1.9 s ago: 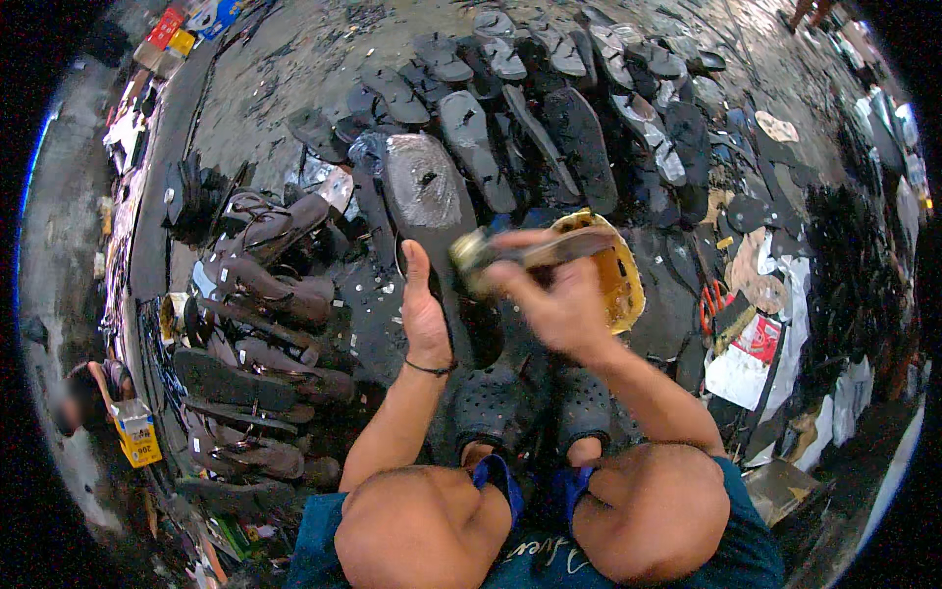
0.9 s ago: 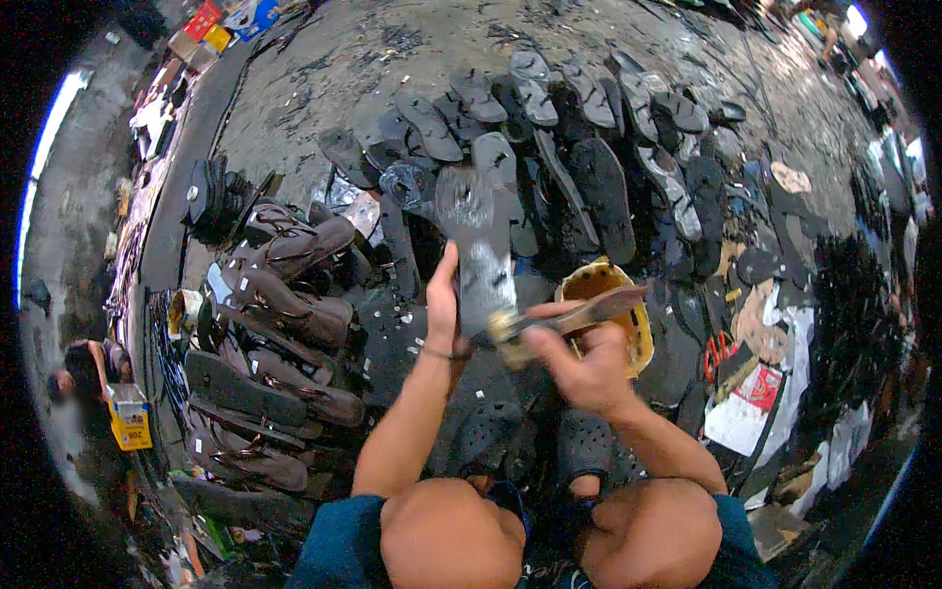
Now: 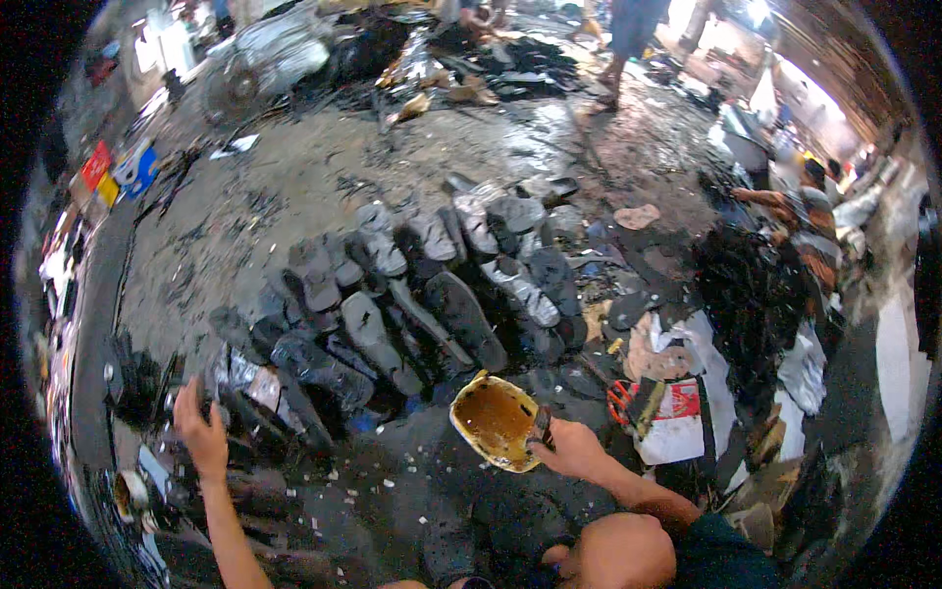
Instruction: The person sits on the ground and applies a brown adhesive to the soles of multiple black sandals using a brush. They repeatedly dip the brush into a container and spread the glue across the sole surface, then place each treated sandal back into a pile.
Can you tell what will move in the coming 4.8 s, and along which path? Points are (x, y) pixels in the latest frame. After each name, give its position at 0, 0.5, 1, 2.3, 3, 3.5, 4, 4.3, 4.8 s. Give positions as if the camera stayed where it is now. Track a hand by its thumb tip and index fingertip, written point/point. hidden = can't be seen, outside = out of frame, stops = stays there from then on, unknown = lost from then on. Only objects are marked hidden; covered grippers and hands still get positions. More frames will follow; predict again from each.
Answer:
wooden-handled glue brush: (542, 428) (562, 460) (458, 447) (427, 477) (435, 431) (430, 457) (515, 425) (535, 409) (544, 423)
black flip-flop sandal: (202, 390) (394, 496) (407, 489) (365, 452) (349, 437) (349, 439) (364, 286) (343, 254) (343, 254)
left hand: (207, 409)/(192, 383) (418, 573)/(395, 532) (372, 473)/(376, 456) (341, 478)/(371, 460) (310, 445)/(360, 425) (315, 441)/(369, 428) (335, 285)/(368, 270) (366, 407)/(350, 393) (260, 490)/(243, 469)
right hand: (529, 450)/(540, 421) (555, 481)/(570, 468) (443, 466)/(443, 447) (422, 509)/(422, 491) (422, 450)/(424, 438) (414, 469)/(414, 455) (487, 437)/(485, 425) (520, 420)/(521, 408) (527, 437)/(540, 423)

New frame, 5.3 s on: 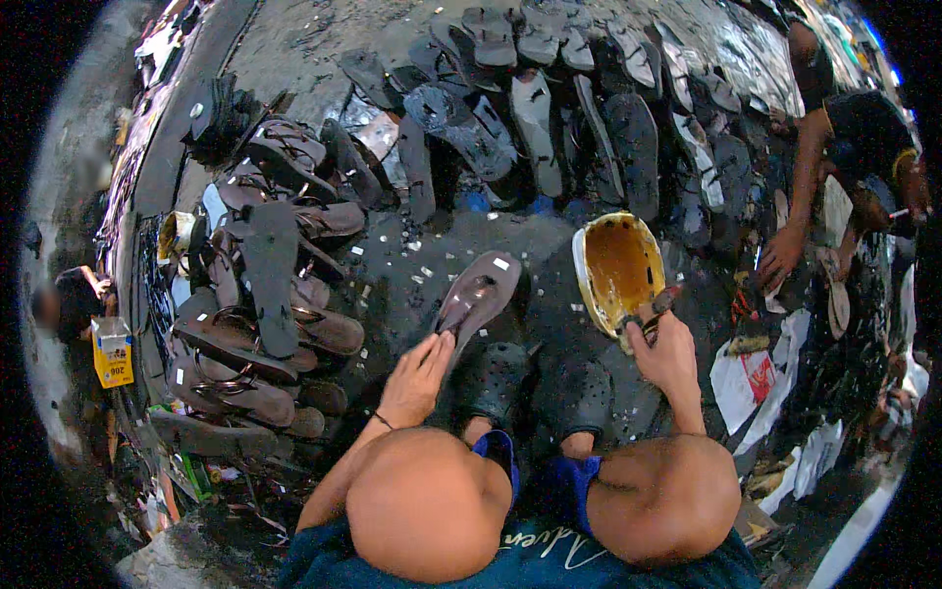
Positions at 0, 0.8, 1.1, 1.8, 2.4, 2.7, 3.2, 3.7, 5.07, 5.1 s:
wooden-handled glue brush: (648, 317) (573, 258) (587, 267) (613, 241) (591, 258) (590, 258) (640, 175) (647, 261) (581, 272) (599, 246)
black flip-flop sandal: (474, 302) (513, 284) (510, 301) (491, 217) (524, 199) (534, 202) (630, 86) (628, 44) stops
black flip-flop sandal: hidden hidden hidden hidden hidden hidden hidden (477, 299) (518, 290) (522, 303)
left hand: (428, 376)/(446, 338) (472, 246)/(508, 236) (445, 258)/(467, 251) (439, 229)/(512, 239) (471, 192)/(526, 204) (484, 205)/(522, 215) (478, 310)/(449, 256) (469, 338)/(456, 298) (473, 248)/(504, 235) (474, 253)/(502, 238)
right hand: (635, 333)/(651, 327) (550, 272)/(556, 254) (554, 275)/(559, 257) (576, 250)/(583, 231) (561, 270)/(569, 248) (557, 267)/(557, 246) (623, 158)/(617, 171) (643, 263)/(652, 255) (567, 263)/(577, 246) (570, 253)/(581, 235)

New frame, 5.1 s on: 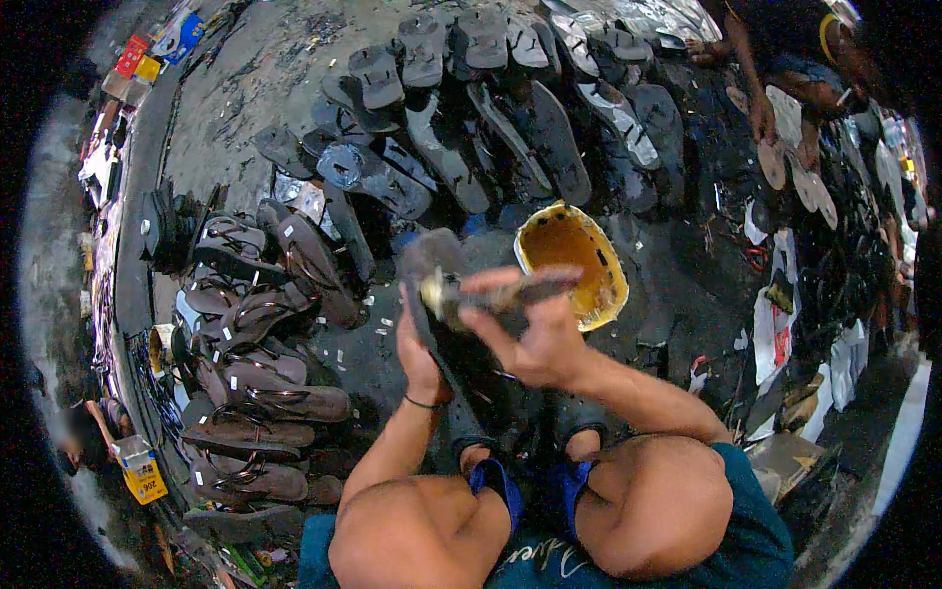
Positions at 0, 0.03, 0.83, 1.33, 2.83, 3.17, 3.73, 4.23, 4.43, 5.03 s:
wooden-handled glue brush: (497, 293) (506, 262) (480, 289) (484, 282) (620, 327) (485, 272) (538, 231) (496, 283) (509, 257) (511, 254)
black flip-flop sandal: (459, 324) (467, 334) (416, 282) (422, 247) (471, 145) stops
black flip-flop sandal: hidden hidden hidden hidden (454, 346) (463, 335) (473, 326) (440, 352) (407, 264) (426, 258)
left hand: (405, 299)/(432, 274) (408, 302)/(431, 278) (377, 304)/(432, 287) (376, 260)/(432, 255) (486, 379)/(459, 340) (415, 296)/(445, 284) (406, 312)/(438, 289) (395, 342)/(448, 329) (352, 271)/(415, 256) (370, 256)/(434, 242)
right hand: (481, 290)/(485, 269) (478, 280)/(484, 257) (458, 314)/(460, 291) (459, 304)/(461, 284) (623, 354)/(631, 346) (478, 288)/(482, 262) (493, 249)/(501, 232) (469, 301)/(467, 284) (485, 278)/(491, 265) (480, 279)/(484, 263)

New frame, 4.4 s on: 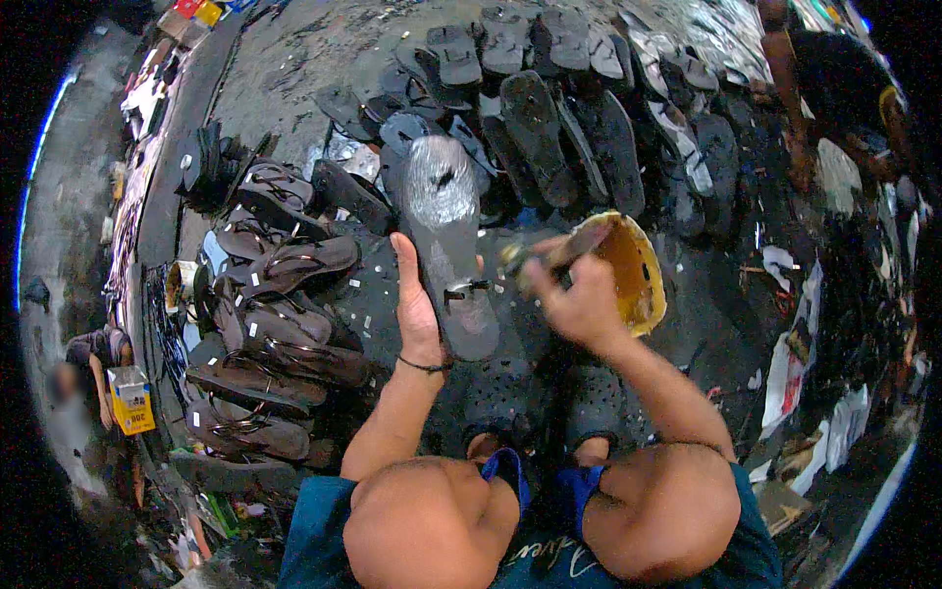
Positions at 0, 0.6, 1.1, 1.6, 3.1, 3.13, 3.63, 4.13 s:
wooden-handled glue brush: (556, 252) (560, 249) (577, 294) (660, 324) (523, 298) (559, 283) (540, 280) (583, 263)
black flip-flop sandal: (449, 243) (468, 240) (339, 112) stops
black flip-flop sandal: hidden hidden hidden (399, 286) (464, 331) (473, 338) (480, 239) (459, 236)
left hand: (397, 239)/(462, 235) (416, 228)/(481, 226) (308, 184)/(307, 181) (386, 350)/(390, 308) (421, 284)/(462, 277) (420, 304)/(463, 299) (446, 256)/(478, 253) (423, 236)/(476, 237)
right hand: (530, 268)/(537, 257) (526, 268)/(531, 253) (555, 307)/(557, 291) (645, 325)/(663, 326) (508, 308)/(498, 298) (536, 293)/(526, 284) (515, 306)/(521, 290) (541, 269)/(544, 259)

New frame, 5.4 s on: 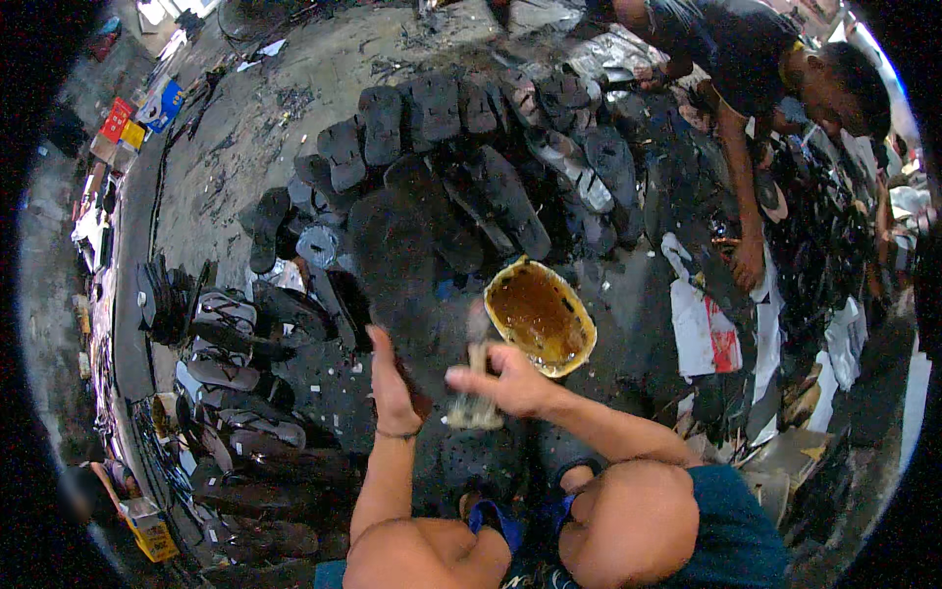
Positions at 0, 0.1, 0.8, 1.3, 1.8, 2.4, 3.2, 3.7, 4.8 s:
wooden-handled glue brush: (475, 368) (522, 274) (583, 226) (618, 335) (439, 320) (484, 304) (493, 390) (490, 396) (458, 345)
black flip-flop sandal: (400, 287) (469, 215) hidden hidden hidden hidden hidden hidden hidden
black flip-flop sandal: hidden hidden (257, 449) (419, 393) (438, 388) (441, 377) (416, 328) (408, 335) (392, 330)
left hand: (371, 333)/(399, 311) (408, 387)/(400, 356) (274, 487)/(250, 449) (442, 446)/(419, 414) (392, 353)/(414, 334) (388, 370)/(395, 350) (400, 368)/(408, 347) (423, 369)/(443, 355) (348, 337)/(410, 320)
right hand: (459, 361)/(465, 359) (496, 272)/(507, 284) (569, 227)/(573, 222) (600, 366)/(610, 352) (434, 339)/(435, 318) (450, 323)/(453, 304) (474, 399)/(467, 398) (472, 409)/(461, 405) (436, 356)/(439, 345)

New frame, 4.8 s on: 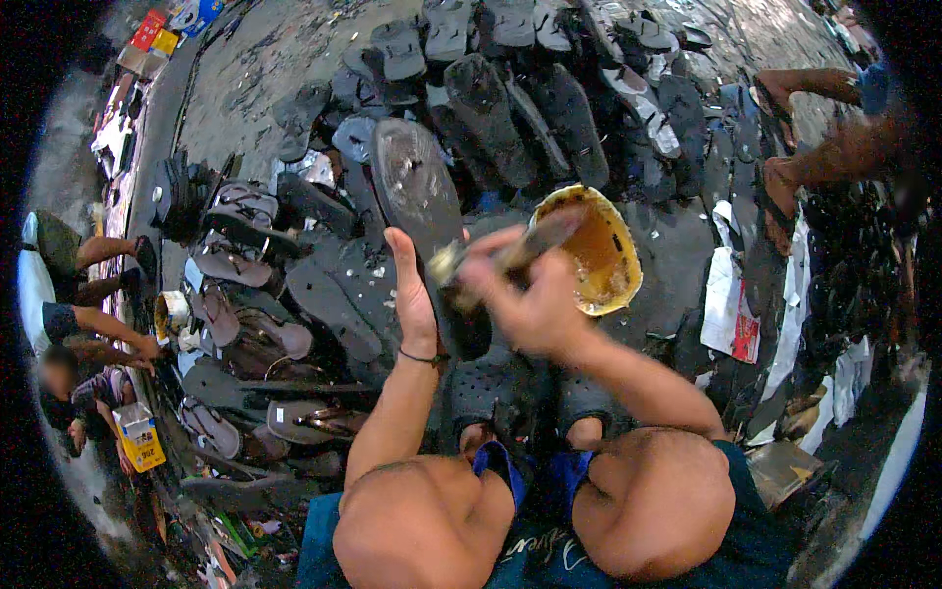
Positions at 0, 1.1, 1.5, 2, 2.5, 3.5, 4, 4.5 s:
wooden-handled glue brush: (503, 258) (615, 152) outside (643, 229) (549, 235) (563, 244) (508, 283) (545, 213)
black flip-flop sandal: (427, 233) (573, 87) (553, 106) stops
black flip-flop sandal: hidden hidden hidden (443, 343) (489, 298) (442, 362) (443, 255) (410, 221)
left hand: (376, 234)/(449, 225) (329, 319)/(287, 318) (349, 322)/(329, 315) (458, 371)/(442, 345) (448, 254)/(474, 244) (401, 350)/(464, 346) (437, 279)/(432, 263) (383, 230)/(432, 223)
right hand: (477, 265)/(482, 254) (588, 147)/(596, 163) outside (618, 254)/(637, 248) (526, 255)/(534, 226) (562, 237)/(552, 230) (492, 319)/(493, 297) (496, 239)/(506, 220)

